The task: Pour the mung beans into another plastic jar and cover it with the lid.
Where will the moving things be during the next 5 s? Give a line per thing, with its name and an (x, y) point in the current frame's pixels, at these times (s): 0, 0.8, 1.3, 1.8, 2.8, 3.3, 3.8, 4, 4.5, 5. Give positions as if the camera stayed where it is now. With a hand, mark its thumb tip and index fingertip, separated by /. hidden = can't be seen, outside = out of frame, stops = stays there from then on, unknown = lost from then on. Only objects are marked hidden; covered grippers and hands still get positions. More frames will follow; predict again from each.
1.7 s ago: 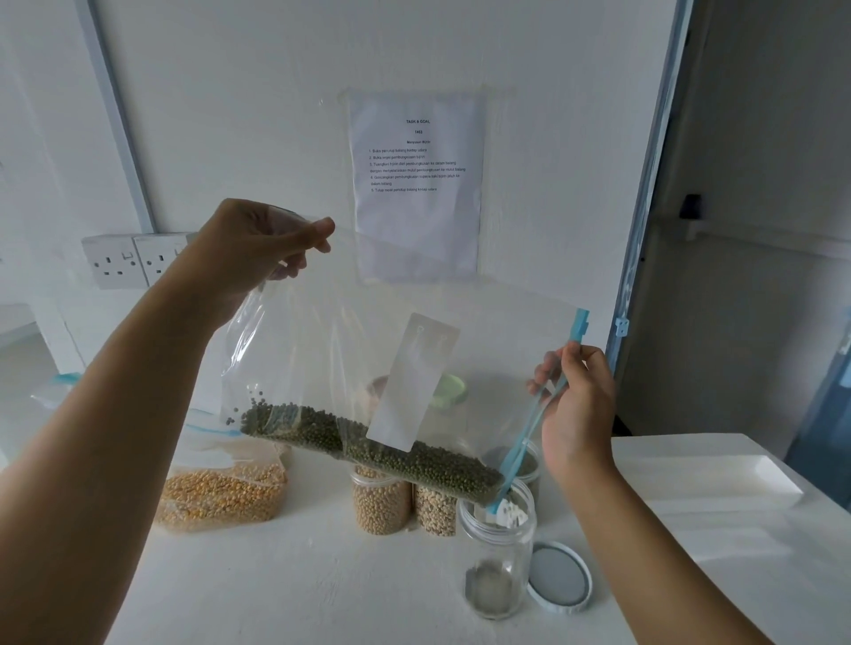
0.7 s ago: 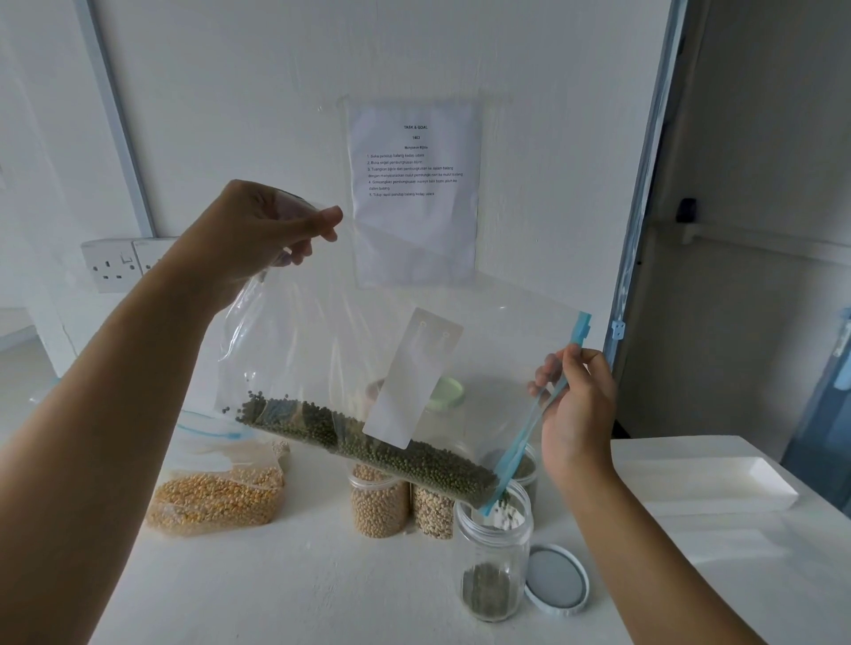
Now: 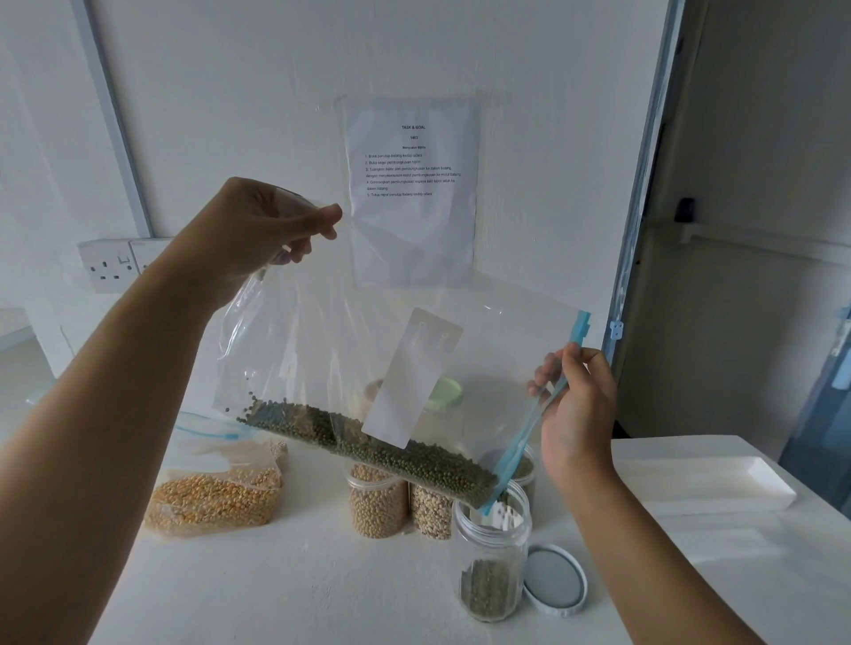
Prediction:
left hand: (341, 207)/(338, 235) (346, 202)/(337, 231) (353, 201)/(340, 227) (360, 200)/(343, 230) (358, 195)/(345, 226) (374, 214)/(366, 235) (370, 217)/(361, 238) (369, 216)/(357, 240) (374, 214)/(360, 243) (387, 213)/(374, 239)
right hand: (569, 347)/(556, 359) (571, 348)/(559, 362) (575, 348)/(562, 364) (577, 352)/(565, 367) (571, 350)/(563, 375) (570, 366)/(568, 384) (568, 365)/(568, 384) (566, 364)/(566, 382) (572, 365)/(569, 381) (573, 375)/(570, 391)

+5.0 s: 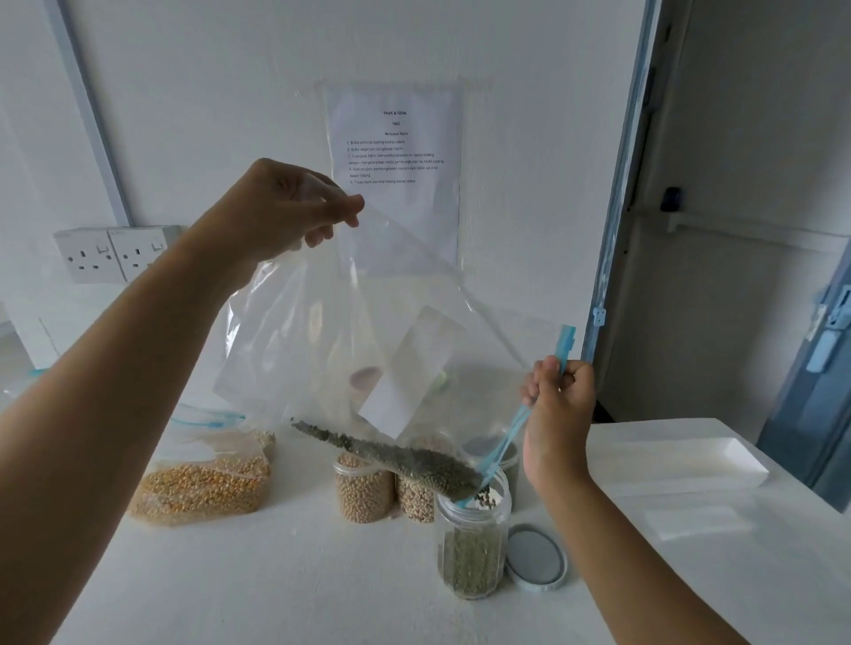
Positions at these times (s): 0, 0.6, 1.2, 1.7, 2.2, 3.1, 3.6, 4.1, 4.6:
clear zip bag for mung beans: (392, 355) (394, 354) (395, 353) (399, 348) (406, 345) (405, 354) (419, 334) (421, 330) (441, 336)
left hand: (363, 197)/(351, 224) (370, 193)/(359, 216) (372, 191)/(361, 212) (384, 181)/(372, 206) (405, 177)/(390, 202) (360, 216)/(356, 232) (411, 169)/(402, 187) (416, 169)/(408, 192) (461, 176)/(448, 191)
right hand: (551, 359)/(547, 374) (555, 359)/(549, 374) (556, 362)/(550, 376) (562, 362)/(555, 375) (569, 365)/(562, 380) (566, 375)/(559, 387) (581, 372)/(572, 385) (578, 372)/(571, 385) (591, 393)/(583, 401)

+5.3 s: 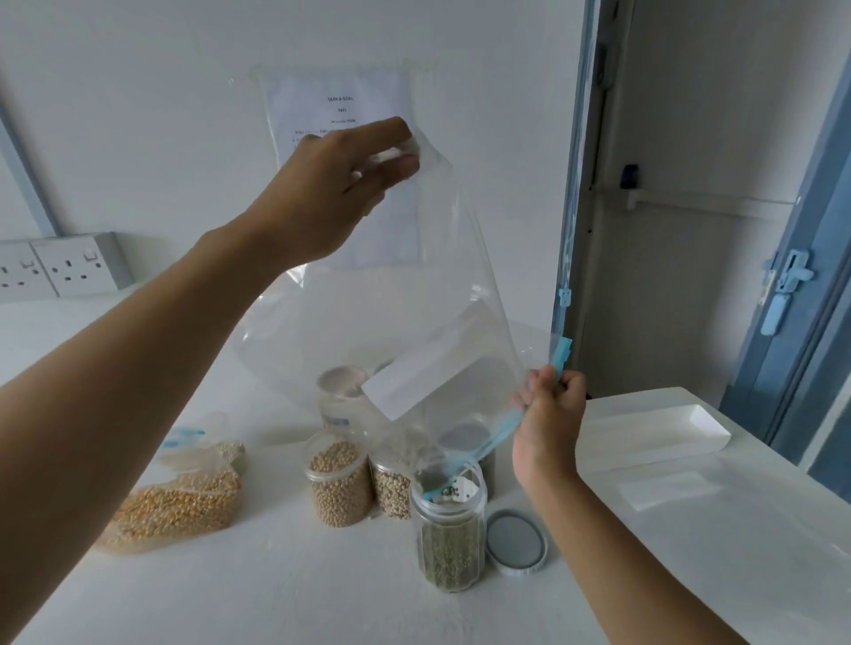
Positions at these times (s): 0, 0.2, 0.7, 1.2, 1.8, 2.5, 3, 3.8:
clear zip bag for mung beans: (399, 326) (401, 317) (396, 331) (387, 344) (391, 352) (453, 313) (445, 319) (423, 395)
left hand: (410, 156)/(403, 174) (405, 147)/(397, 169) (379, 194)/(362, 185) (241, 345)/(241, 312) (381, 425)/(356, 398) (433, 372)/(394, 343) (418, 402)/(379, 355) (424, 462)/(405, 439)
right hand: (550, 368)/(546, 380) (549, 360)/(546, 374) (551, 369)/(547, 382) (534, 372)/(529, 381) (534, 378)/(524, 387) (558, 386)/(539, 387) (555, 389)/(542, 384) (532, 379)/(527, 381)

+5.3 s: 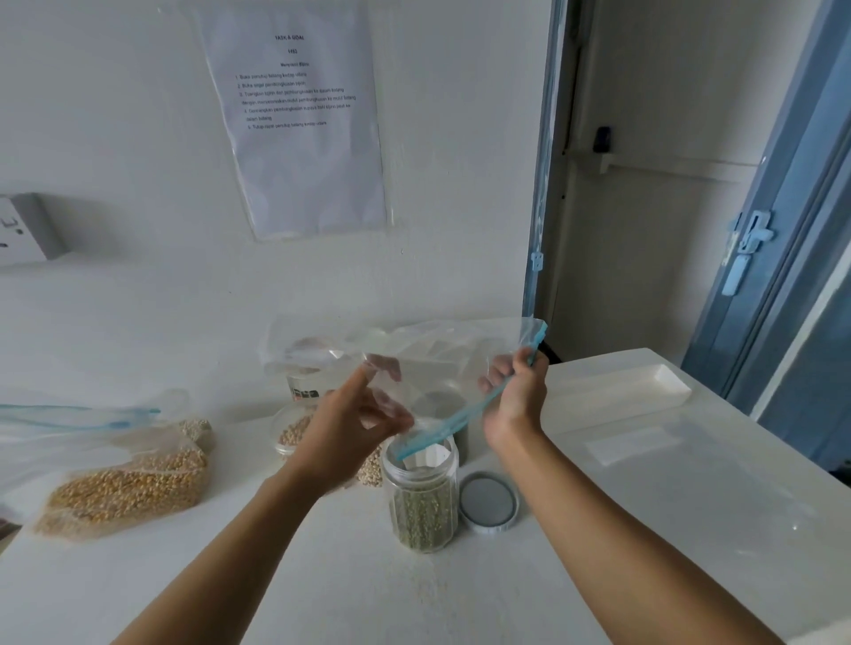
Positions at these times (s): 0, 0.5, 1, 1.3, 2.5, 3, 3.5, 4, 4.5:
clear zip bag for mung beans: (419, 370) (417, 373) (395, 357) (327, 340) (125, 457) (382, 437) (643, 436) (705, 420) (681, 451)
left hand: (407, 426)/(398, 386) (405, 432)/(392, 387) (352, 402)/(317, 374) (226, 355)/(238, 345) (74, 319)/(105, 332) (298, 335)/(321, 333) (494, 323)/(507, 325) (570, 347)/(594, 372) (599, 411)/(583, 414)
right hand: (516, 353)/(515, 352) (516, 356)/(514, 355) (480, 320)/(481, 322) (419, 287)/(419, 290) (330, 314)/(315, 321) (491, 329)/(467, 327) (662, 333)/(621, 344) (731, 316)/(692, 334) (707, 345)/(679, 363)

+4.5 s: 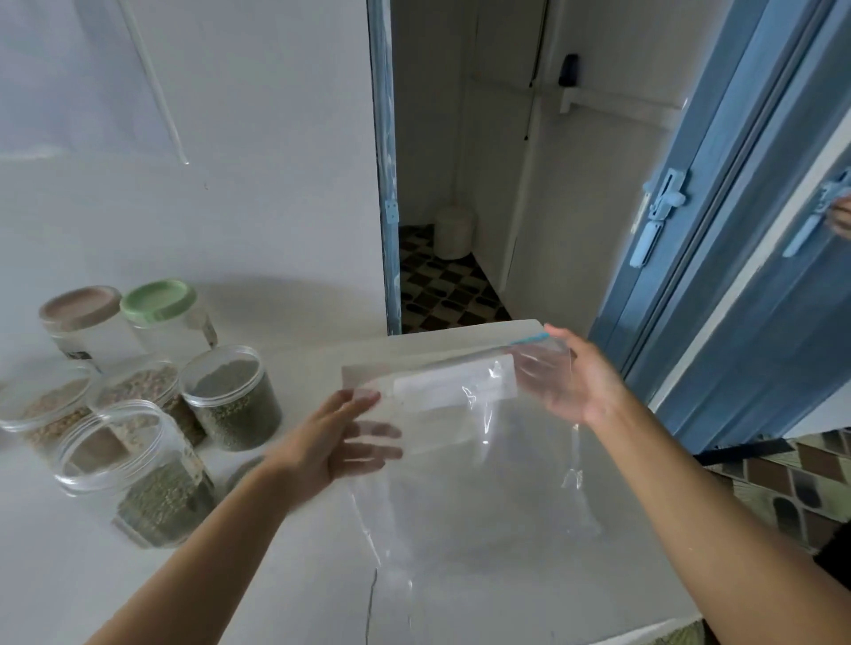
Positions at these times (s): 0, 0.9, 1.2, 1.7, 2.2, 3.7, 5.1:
clear zip bag for mung beans: (472, 452) (465, 417) (457, 414) (465, 425) (455, 433) outside outside
clear ribbed plastic jar: (140, 479) (140, 479) (140, 479) (140, 479) (140, 479) (140, 479) (45, 510)
pale grey screw lid: (242, 476) (242, 476) (242, 476) (242, 476) (242, 476) (242, 476) outside
long white tray: (445, 376) (442, 381) (428, 350) (369, 303) (421, 349) (448, 378) (448, 378)
left hand: (380, 403)/(379, 401) (354, 378)/(352, 399) (328, 351)/(327, 360) (283, 303)/(278, 300) (324, 365)/(326, 376) (272, 368)/(275, 378) (14, 536)/(21, 439)
right hand: (536, 330)/(511, 347) (510, 350)/(498, 349) (511, 363)/(497, 334) (510, 405)/(490, 362) (486, 398)/(502, 352) (372, 360)/(370, 369) outside/(7, 368)

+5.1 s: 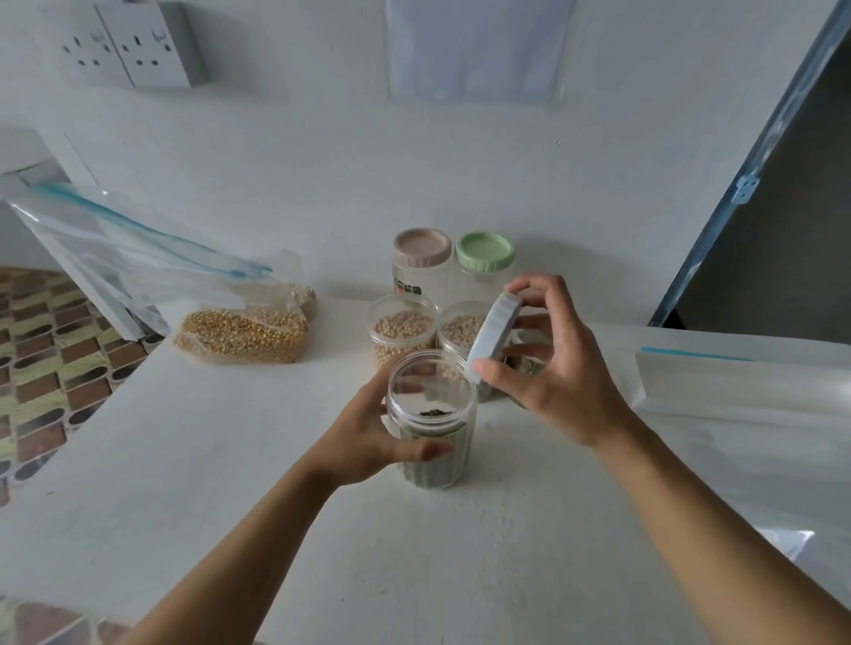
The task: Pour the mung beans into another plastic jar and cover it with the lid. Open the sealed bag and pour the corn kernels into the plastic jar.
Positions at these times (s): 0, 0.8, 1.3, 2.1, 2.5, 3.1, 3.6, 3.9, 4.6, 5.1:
clear ribbed plastic jar: (432, 423) (431, 439) (432, 440) (432, 438) (432, 438) (433, 440) (436, 445) (432, 436) (514, 389) (604, 241)
pale grey screw lid: (493, 336) (427, 391) (425, 382) (427, 390) (430, 386) (427, 389) (426, 388) (431, 386) (519, 331) (611, 188)
left hand: (444, 442)/(430, 358) (447, 434)/(434, 362) (445, 435)/(432, 362) (449, 434)/(438, 363) (448, 433)/(436, 361) (446, 434)/(439, 367) (453, 441)/(431, 367) (419, 431)/(420, 371) (487, 291)/(517, 293) (585, 152)/(593, 162)
right hand: (470, 366)/(507, 298) (427, 436)/(380, 365) (390, 429)/(417, 360) (407, 418)/(373, 364) (402, 361)/(468, 347) (392, 416)/(387, 360) (390, 408)/(386, 363) (412, 355)/(414, 332) (555, 303)/(516, 315) (653, 160)/(621, 175)

